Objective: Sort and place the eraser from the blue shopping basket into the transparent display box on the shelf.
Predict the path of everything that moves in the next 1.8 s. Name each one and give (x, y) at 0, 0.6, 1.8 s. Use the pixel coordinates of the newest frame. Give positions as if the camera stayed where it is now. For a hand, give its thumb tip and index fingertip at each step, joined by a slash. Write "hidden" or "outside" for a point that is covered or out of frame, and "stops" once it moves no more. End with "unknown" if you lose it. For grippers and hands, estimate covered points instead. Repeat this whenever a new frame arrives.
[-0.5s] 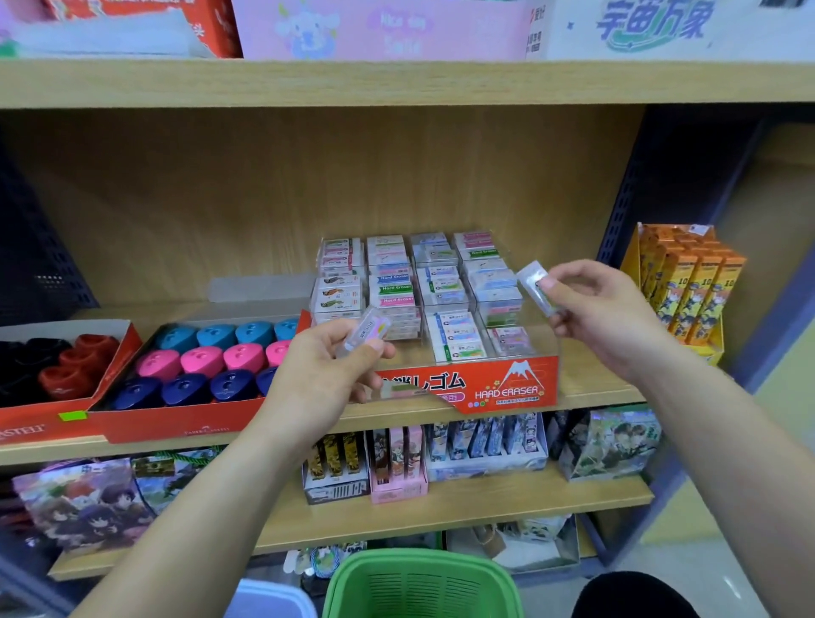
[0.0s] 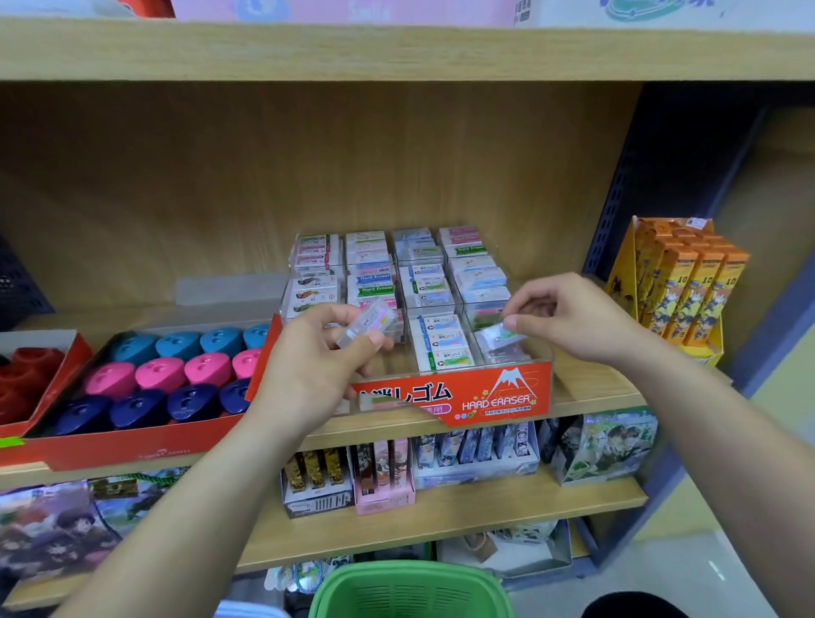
pink and lilac wrapped eraser: (371, 324) (387, 331) hidden
left hand: (375, 329)/(370, 315) (391, 335)/(389, 316) (436, 373)/(414, 332)
right hand: (505, 322)/(505, 323) (507, 313)/(500, 326) (499, 329)/(491, 335)

